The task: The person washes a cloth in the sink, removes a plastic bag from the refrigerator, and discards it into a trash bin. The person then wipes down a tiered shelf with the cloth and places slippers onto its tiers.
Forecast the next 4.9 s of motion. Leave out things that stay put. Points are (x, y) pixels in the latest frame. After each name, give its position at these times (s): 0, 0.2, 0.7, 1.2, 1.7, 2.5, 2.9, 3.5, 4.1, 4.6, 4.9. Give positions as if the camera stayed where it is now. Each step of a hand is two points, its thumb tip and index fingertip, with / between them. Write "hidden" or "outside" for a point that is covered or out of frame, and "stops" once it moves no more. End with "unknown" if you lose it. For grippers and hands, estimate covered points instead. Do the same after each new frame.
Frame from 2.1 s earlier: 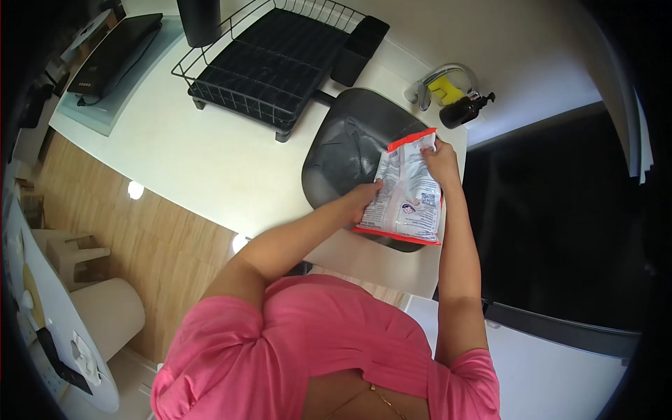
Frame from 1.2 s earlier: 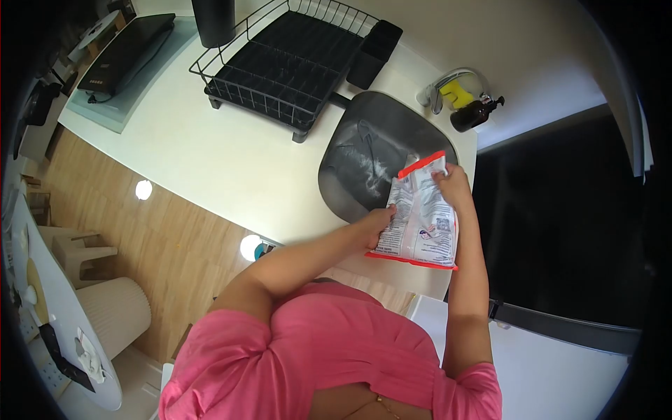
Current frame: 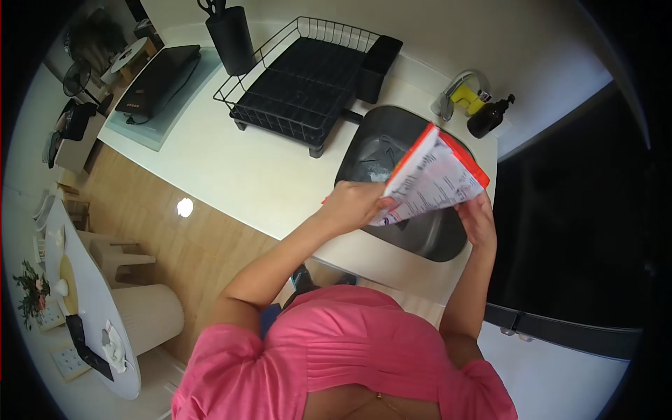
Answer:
white and red detergent bag: (428, 181) (404, 162) (251, 124) (245, 127) stops
gray cloth: (376, 165) (376, 165) (376, 165) (376, 165) (376, 165) (401, 180) (412, 182) stops
left hand: (389, 200)/(385, 190) (358, 171)/(351, 171) (210, 137)/(221, 137) (407, 133)/(409, 131) (424, 148)/(424, 144) (389, 167)/(385, 175) (413, 167)/(421, 174) (403, 165)/(408, 175) (410, 157)/(417, 171) (404, 175)/(413, 181) (408, 168)/(408, 180)
right hand: (475, 194)/(464, 172) (456, 171)/(450, 158) (446, 132)/(448, 120) (445, 116)/(444, 103) (440, 120)/(443, 99) (409, 181)/(412, 185) (424, 164)/(417, 172) (416, 160)/(413, 167) (417, 164)/(411, 174) (423, 163)/(423, 170) (416, 164)/(416, 170)

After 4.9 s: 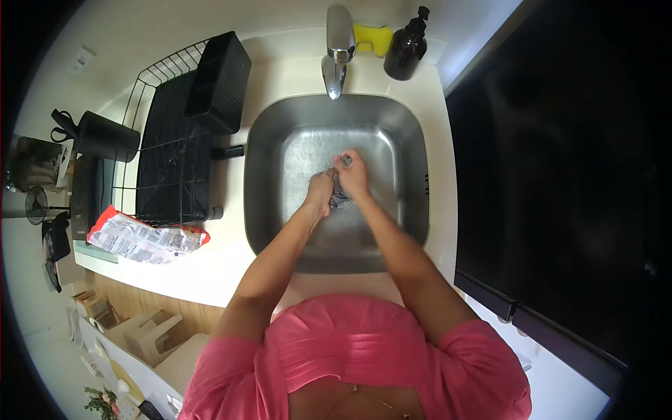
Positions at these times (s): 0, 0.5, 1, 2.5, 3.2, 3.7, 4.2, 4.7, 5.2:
gray cloth: (338, 186) (335, 174) (331, 186) (336, 186) (329, 194) (383, 137) (285, 152) (387, 163) (338, 218)
left hand: (328, 163)/(338, 174) (319, 167)/(321, 168) (321, 164)/(336, 172) (324, 169)/(337, 172) (317, 164)/(331, 168) (293, 166)/(298, 166) (258, 160)/(266, 158) (300, 164)/(306, 162) (323, 214)/(319, 196)
right hand: (335, 155)/(341, 159) (346, 166)/(347, 149) (318, 165)/(325, 173) (334, 156)/(342, 151) (316, 159)/(320, 164) (406, 128)/(403, 127) (258, 180)/(260, 163) (370, 181)/(373, 170) (330, 94)/(325, 100)

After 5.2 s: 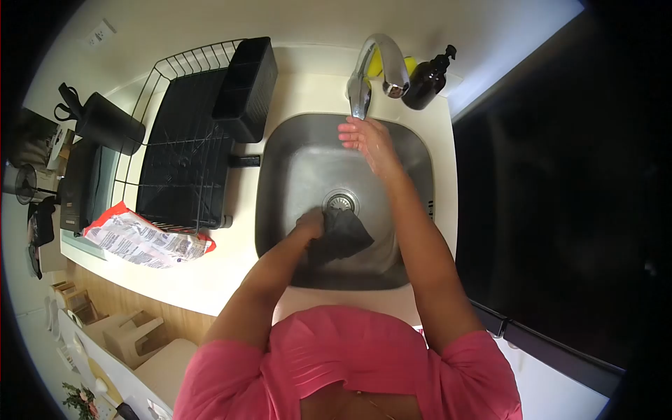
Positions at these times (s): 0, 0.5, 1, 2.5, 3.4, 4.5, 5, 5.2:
gray cloth: (340, 235) (347, 188) (359, 180) (347, 197) (348, 192) (349, 198) (370, 210) (357, 206)
left hand: (327, 231)/(323, 212) (358, 181)/(352, 163) (376, 164)/(374, 147) (343, 173)/(349, 179) (317, 159)/(324, 155) (344, 188)/(343, 186) (382, 202)/(375, 201) (361, 175)/(360, 185)
right hand: (356, 118)/(349, 122) (359, 107)/(352, 116) (360, 106)/(352, 114) (358, 186)/(363, 176) (353, 194)/(362, 190) (360, 187)/(360, 192) (357, 185)/(349, 187) (356, 182)/(350, 186)

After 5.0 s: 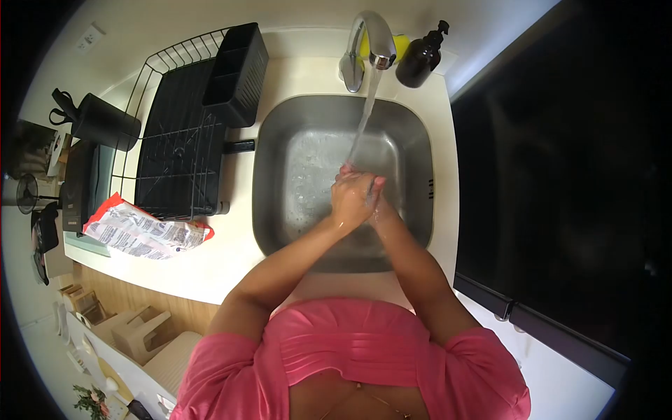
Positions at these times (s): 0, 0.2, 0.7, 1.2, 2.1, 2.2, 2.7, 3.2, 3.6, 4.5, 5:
gray cloth: (368, 190) (355, 187) (343, 172) (337, 181) (352, 174) (356, 178) (357, 185) (350, 178) (338, 162) (348, 186) (343, 179)
left hand: (379, 180)/(372, 179) (357, 154)/(357, 165) (350, 138)/(345, 143) (332, 162)/(346, 172) (355, 161)/(352, 157) (365, 164)/(362, 160) (367, 166)/(367, 178) (361, 165)/(370, 158) (339, 124)/(338, 124) (341, 171)/(352, 171) (339, 164)/(353, 172)
right hand: (354, 165)/(346, 167) (353, 162)/(347, 167) (354, 167)/(356, 160) (322, 183)/(324, 184) (366, 161)/(361, 160) (362, 160)/(355, 161) (351, 164)/(343, 168) (362, 153)/(369, 158) (347, 167)/(352, 167) (359, 158)/(353, 167) (330, 179)/(342, 188)

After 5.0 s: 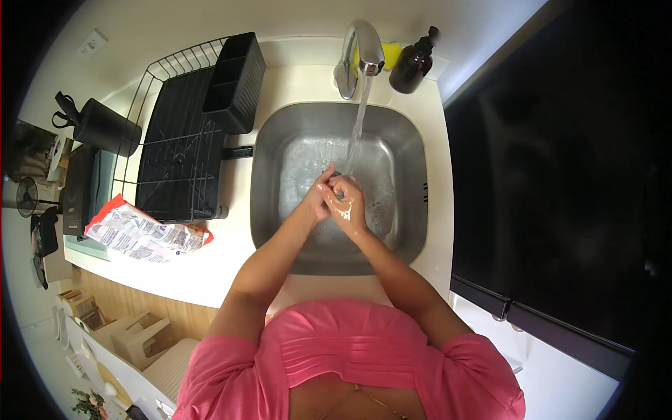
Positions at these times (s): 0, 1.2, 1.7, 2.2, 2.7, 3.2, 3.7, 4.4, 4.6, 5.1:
gray cloth: (338, 184) (340, 177) (324, 166) (328, 177) (352, 186) (352, 186) (357, 203) (350, 181) (358, 182) (336, 180)
left hand: (334, 169)/(348, 176) (347, 153)/(337, 162) (324, 116)/(322, 139) (316, 144)/(295, 141) (339, 169)/(356, 169) (350, 170)/(347, 167) (392, 214)/(381, 212) (356, 160)/(355, 152) (351, 158)/(351, 152) (355, 141)/(342, 149)
right hand: (325, 183)/(338, 192) (350, 171)/(357, 164) (349, 180)/(351, 179) (341, 173)/(346, 174) (365, 159)/(355, 168) (364, 165)/(360, 167) (349, 176)/(335, 180) (355, 152)/(359, 158) (353, 145)/(353, 149) (343, 90)/(346, 100)

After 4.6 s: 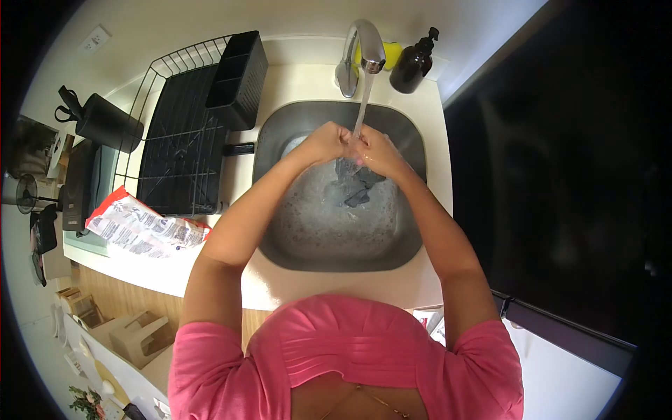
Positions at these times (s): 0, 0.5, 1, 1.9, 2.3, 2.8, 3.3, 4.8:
gray cloth: (358, 180) (336, 177) (335, 165) (339, 187) (347, 181) (348, 179) (353, 188) (337, 173)
left hand: (352, 155)/(352, 149) (356, 138)/(343, 147) (346, 117)/(341, 124) (334, 158)/(348, 170) (338, 171)/(349, 169) (335, 159)/(346, 165) (385, 200)/(384, 200) (320, 147)/(328, 152)
right hand: (353, 142)/(354, 146) (345, 88)/(347, 98) (337, 182)/(336, 173) (339, 172)/(344, 169) (356, 156)/(347, 171) (346, 166)/(357, 157) (369, 168)/(352, 165) (348, 152)/(342, 148)

